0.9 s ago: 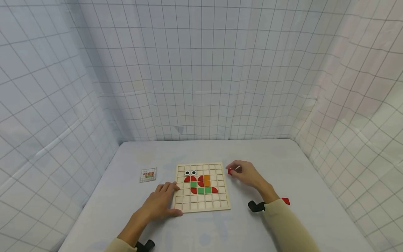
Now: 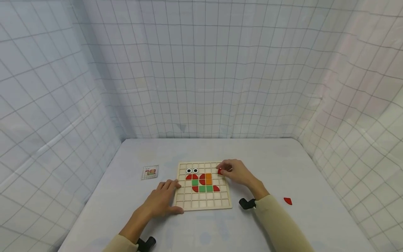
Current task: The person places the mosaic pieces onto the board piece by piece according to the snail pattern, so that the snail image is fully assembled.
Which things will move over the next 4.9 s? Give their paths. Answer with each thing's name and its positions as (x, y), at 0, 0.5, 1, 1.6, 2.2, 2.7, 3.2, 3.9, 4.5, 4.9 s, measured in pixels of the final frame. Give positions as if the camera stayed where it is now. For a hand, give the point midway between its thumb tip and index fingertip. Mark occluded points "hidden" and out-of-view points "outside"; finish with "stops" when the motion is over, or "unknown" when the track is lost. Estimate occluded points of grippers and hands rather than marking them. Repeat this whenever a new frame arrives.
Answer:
right hand: (212, 170) (208, 172) (208, 173) (207, 174) (208, 175) (208, 176) (209, 175) (223, 178) (248, 188) (265, 194)

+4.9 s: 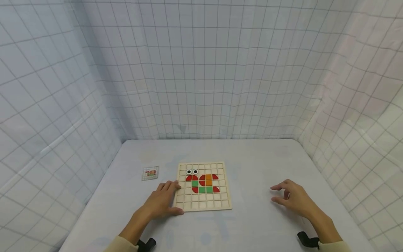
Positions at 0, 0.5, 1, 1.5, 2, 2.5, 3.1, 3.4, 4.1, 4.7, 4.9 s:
red quarter-circle mosaic piece: (288, 201) (288, 201) (287, 201) (286, 200) (285, 199) (283, 197) (272, 191) (266, 188) (247, 183) (234, 179) (231, 178)
right hand: (265, 195) (276, 202) (279, 202) (278, 202) (277, 201) (275, 199) (265, 193) (258, 190) (240, 185) (227, 182) (223, 181)

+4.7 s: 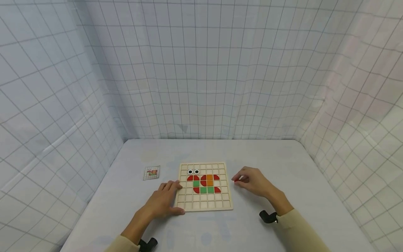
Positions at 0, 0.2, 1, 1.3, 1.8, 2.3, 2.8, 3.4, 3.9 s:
red quarter-circle mosaic piece: (236, 180) (232, 179) (223, 180) (221, 181) (219, 182) stops
right hand: (228, 183) (225, 181) (214, 183) (213, 183) stops

